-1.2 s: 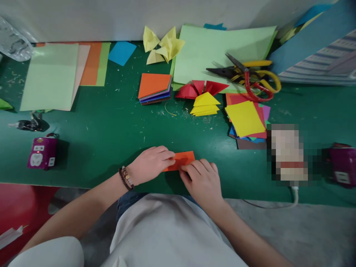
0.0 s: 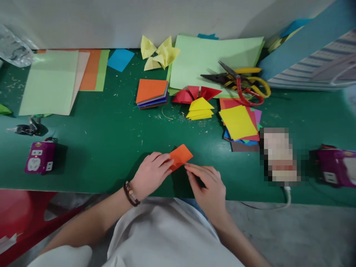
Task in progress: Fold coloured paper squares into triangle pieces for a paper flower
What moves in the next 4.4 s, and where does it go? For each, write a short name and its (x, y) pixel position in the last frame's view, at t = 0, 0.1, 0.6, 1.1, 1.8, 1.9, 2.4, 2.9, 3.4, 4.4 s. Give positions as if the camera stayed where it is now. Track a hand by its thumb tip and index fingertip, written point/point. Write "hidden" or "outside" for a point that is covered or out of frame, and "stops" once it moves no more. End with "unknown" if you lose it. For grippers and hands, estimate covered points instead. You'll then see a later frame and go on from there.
orange paper square: (177, 159) (176, 158) (176, 157) (176, 157) (172, 154) (177, 159) (181, 181) (184, 184) (180, 170) (180, 176)
left hand: (172, 170)/(174, 162) (173, 169)/(174, 161) (173, 168)/(176, 161) (173, 168)/(175, 161) (155, 160)/(160, 162) (160, 167)/(165, 172) (169, 173)/(168, 187) (163, 171)/(167, 182) (175, 160)/(169, 151) (187, 206)/(180, 179)
right hand: (189, 174)/(184, 170) (187, 171)/(184, 171) (186, 164)/(187, 168) (196, 153)/(198, 157) (187, 161)/(181, 151) (183, 162)/(177, 161) (190, 172)/(181, 181) (192, 173)/(179, 174) (194, 186)/(186, 176) (191, 184)/(184, 173)

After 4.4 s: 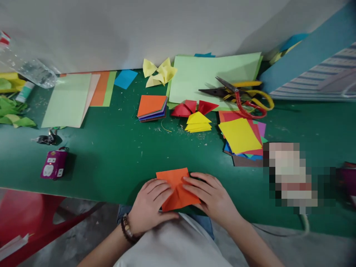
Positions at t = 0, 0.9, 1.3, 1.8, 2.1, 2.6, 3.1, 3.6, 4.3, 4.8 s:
orange paper square: (177, 188) (178, 175) stops
left hand: (183, 222)/(177, 193) (171, 195)/(176, 186) (165, 185)/(173, 178) (167, 181)/(172, 174) (169, 182)/(177, 178) (168, 183)/(176, 177) (168, 183)/(176, 177) (168, 183)/(177, 177) (169, 182)/(176, 176) (170, 179)/(178, 169)
right hand: (189, 198)/(182, 186) (188, 177)/(184, 168) (189, 176)/(185, 171) (188, 171)/(185, 167) (187, 170)/(185, 166) (181, 170)/(185, 166) (181, 171)/(186, 167) stops

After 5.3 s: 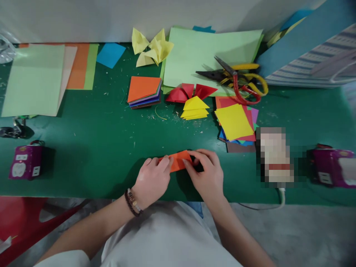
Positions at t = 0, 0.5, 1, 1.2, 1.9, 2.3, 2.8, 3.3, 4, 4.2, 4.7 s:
left hand: (167, 170)/(172, 158) (167, 167)/(172, 162) (167, 167)/(172, 161) (166, 167)/(172, 161) (167, 165)/(170, 163) (170, 172)/(173, 161) (176, 173)/(172, 159) (176, 172)/(173, 158) (175, 172)/(173, 158) (175, 171)/(173, 158) (170, 170)/(174, 159)
right hand: (187, 159)/(188, 152) (186, 160)/(186, 159) (179, 169)/(179, 171) (180, 170)/(179, 171) (171, 175)/(169, 176) (179, 176)/(177, 172) (184, 163)/(184, 165) (187, 155)/(189, 157) (186, 160)/(187, 164) (190, 148)/(192, 152) (189, 149)/(188, 152)

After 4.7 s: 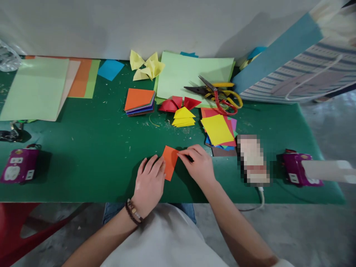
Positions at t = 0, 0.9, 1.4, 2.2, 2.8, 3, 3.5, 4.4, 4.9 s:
orange paper square: (169, 162) (169, 163) (166, 164) (167, 134) (154, 129) (156, 127) (152, 130) (148, 134) (152, 133)
left hand: (163, 173)/(167, 163) (162, 173)/(166, 162) (158, 165)/(155, 149) (156, 131)/(170, 134) (152, 131)/(153, 131) (145, 122)/(151, 124) (144, 122)/(143, 114) (151, 134)/(152, 124) (149, 126)/(151, 126)
right hand: (180, 153)/(179, 156) (179, 156)/(177, 157) (169, 151)/(171, 148) (179, 121)/(176, 120) (172, 132)/(172, 124) (169, 136)/(169, 129) (162, 143)/(167, 135) (163, 141)/(155, 140) (161, 141)/(157, 139)

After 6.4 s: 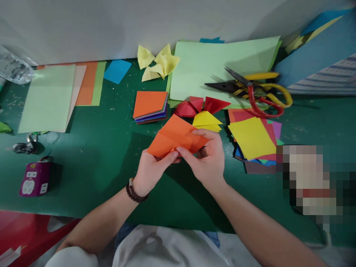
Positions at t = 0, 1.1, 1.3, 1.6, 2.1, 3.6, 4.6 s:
orange paper square: (177, 138) (177, 141) (185, 135) (187, 135) (193, 133) (159, 143) (166, 153)
left hand: (181, 153)/(178, 144) (177, 153)/(175, 148) (187, 159)/(181, 150) (183, 156)/(177, 162) (180, 154)/(182, 164) (161, 155)/(154, 143) (159, 154)/(161, 162)
right hand: (180, 148)/(193, 134) (178, 149)/(186, 131) (185, 145)/(190, 128) (188, 145)/(196, 128) (191, 143)/(205, 127) (176, 153)/(172, 160) (199, 138)/(189, 135)

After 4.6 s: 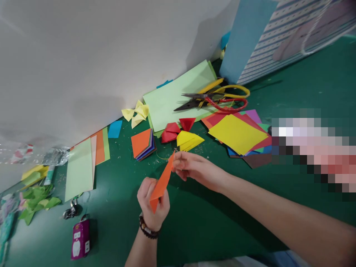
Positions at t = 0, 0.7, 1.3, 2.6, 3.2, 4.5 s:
orange paper square: (162, 182) (181, 184) (160, 174) stops
left hand: (160, 185)/(164, 191) (173, 194)/(175, 188) (166, 182)/(160, 172) (165, 181)/(158, 174) (166, 180)/(159, 171) (166, 178)/(162, 172)
right hand: (177, 164)/(173, 162) (179, 168)/(185, 169) (170, 175)/(177, 175) (173, 168)/(183, 170) (168, 179)/(174, 180) (171, 169)/(178, 173)

